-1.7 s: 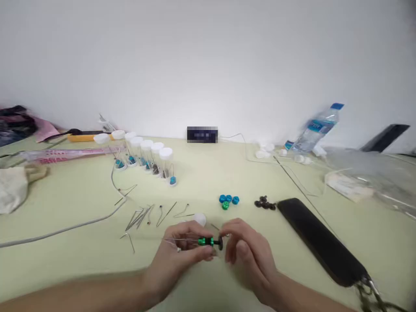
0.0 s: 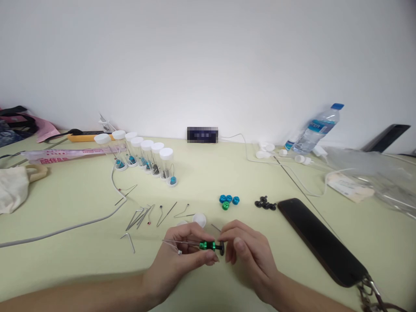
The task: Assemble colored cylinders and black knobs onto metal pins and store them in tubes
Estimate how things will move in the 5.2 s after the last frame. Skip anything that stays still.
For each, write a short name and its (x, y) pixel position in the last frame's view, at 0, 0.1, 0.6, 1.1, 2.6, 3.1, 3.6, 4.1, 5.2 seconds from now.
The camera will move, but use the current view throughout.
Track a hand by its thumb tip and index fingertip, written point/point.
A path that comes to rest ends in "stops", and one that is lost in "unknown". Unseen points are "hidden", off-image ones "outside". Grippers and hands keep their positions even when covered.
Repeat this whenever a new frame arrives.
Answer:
right hand: (237, 240)/(219, 247) (238, 238)/(219, 241) (236, 241)/(218, 245) (235, 241)/(217, 243) (235, 238)/(217, 243) (239, 240)/(219, 241) (238, 237)/(221, 242) (238, 237)/(220, 248) (247, 242)/(219, 241)

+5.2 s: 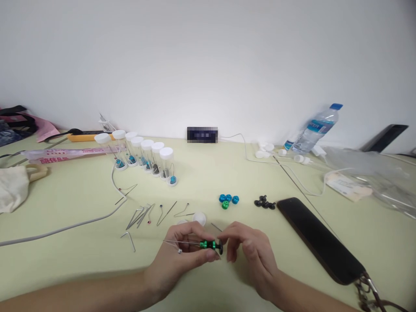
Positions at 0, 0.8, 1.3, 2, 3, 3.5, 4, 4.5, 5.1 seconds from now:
green cylinder assembly with black knob and metal pins: (209, 245) (209, 246) (209, 248) (209, 247) (209, 247) (208, 247) (209, 247) (210, 247) (205, 236)
right hand: (246, 241)/(219, 240) (243, 239)/(220, 246) (241, 244)/(220, 254) (240, 241)/(219, 249) (240, 242)/(219, 248) (240, 247)/(218, 251) (240, 242)/(218, 246) (239, 239)/(224, 258) (238, 228)/(222, 232)

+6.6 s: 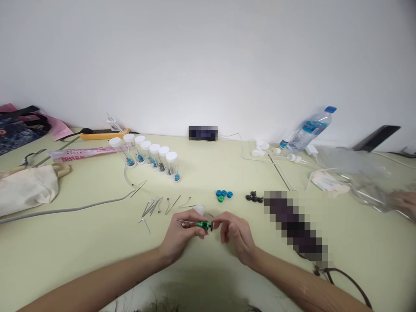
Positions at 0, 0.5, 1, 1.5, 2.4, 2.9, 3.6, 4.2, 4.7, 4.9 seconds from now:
green cylinder assembly with black knob and metal pins: (204, 224) (204, 226) (204, 226) (203, 224) (188, 202) (184, 197) (210, 247) (208, 241) stops
left hand: (208, 233)/(206, 223) (209, 234)/(207, 224) (208, 234)/(206, 223) (208, 233)/(205, 222) (189, 205)/(189, 200) (185, 201)/(191, 197) (186, 217)/(193, 209) (130, 191)/(138, 190) (135, 197)/(147, 196) (137, 195)/(149, 195)
right hand: (231, 223)/(213, 222) (230, 226)/(213, 234) (231, 227)/(211, 227) (229, 228)/(211, 234) (216, 239)/(208, 235) (222, 226)/(213, 221) (209, 237)/(213, 245) (247, 179)/(251, 185) (301, 154)/(302, 159) (278, 154)/(280, 151)

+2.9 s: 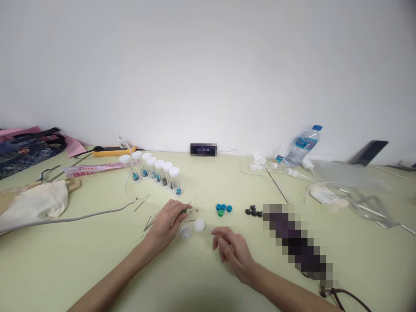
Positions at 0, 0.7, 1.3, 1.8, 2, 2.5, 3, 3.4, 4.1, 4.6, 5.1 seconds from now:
green cylinder assembly with black knob and metal pins: (185, 211) (209, 262) (208, 257) (208, 257) (208, 257) (208, 257) (208, 257) (208, 257) (208, 257) (208, 257) (207, 250)
clear plastic tube with white base: hidden hidden hidden hidden hidden (281, 157) (207, 196) (204, 231) (201, 238) (177, 218) (175, 213)
left hand: (185, 214)/(192, 211) (186, 229)/(193, 221) (134, 205)/(141, 204) (138, 211)/(149, 210) (140, 209)/(151, 209) (148, 203)/(157, 203) (150, 204)/(160, 200) (142, 206)/(149, 206) (170, 207)/(173, 205) (178, 220)/(182, 210) (177, 212)/(184, 205)
right hand: (221, 239)/(212, 234) (208, 248)/(212, 258) (239, 191)/(244, 197) (293, 169)/(295, 174) (274, 169)/(275, 166) (272, 155)/(283, 144) (204, 197)/(204, 182) (208, 216)/(209, 216) (216, 241)/(212, 238) (195, 225)/(190, 223) (217, 230)/(209, 242)

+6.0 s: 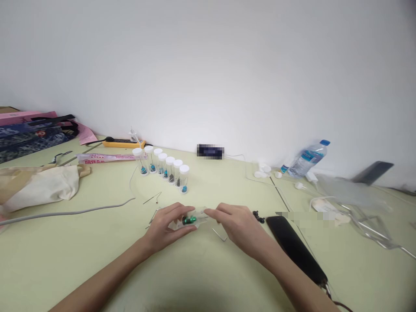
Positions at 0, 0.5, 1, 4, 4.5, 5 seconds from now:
green cylinder assembly with black knob and metal pins: (190, 220) (182, 228) (189, 247) (210, 209) stops
clear plastic tube with white base: (191, 219) (191, 219) (193, 242) (212, 201) stops
white round tube cap: hidden hidden hidden (194, 225) (200, 233) (197, 232)
left hand: (191, 227)/(195, 211) (191, 226)/(196, 217) (199, 238)/(206, 234) (133, 203)/(144, 216) (186, 233)/(185, 219) (183, 240)/(186, 226)
right hand: (226, 217)/(205, 214) (215, 221)/(198, 212) (212, 230)/(197, 236) (196, 236)/(196, 214) (201, 245)/(206, 231) (195, 240)/(197, 227)

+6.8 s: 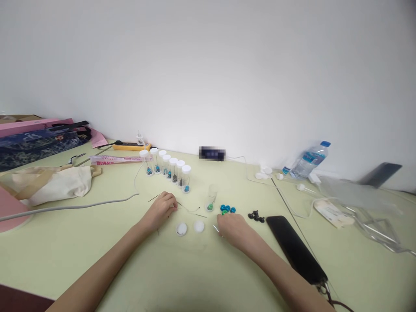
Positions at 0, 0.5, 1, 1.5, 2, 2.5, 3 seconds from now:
left hand: (175, 207)/(176, 210) (175, 202)/(178, 203) (173, 201)/(179, 205) (169, 206)/(177, 208) (180, 197)/(187, 200) (174, 196)/(178, 200) (175, 195)/(178, 197)
right hand: (227, 228)/(225, 230) (228, 225)/(223, 230) (225, 228)/(225, 230) (218, 200)/(217, 186) (212, 197)/(205, 187) (216, 217)/(216, 222) (214, 220)/(209, 220)

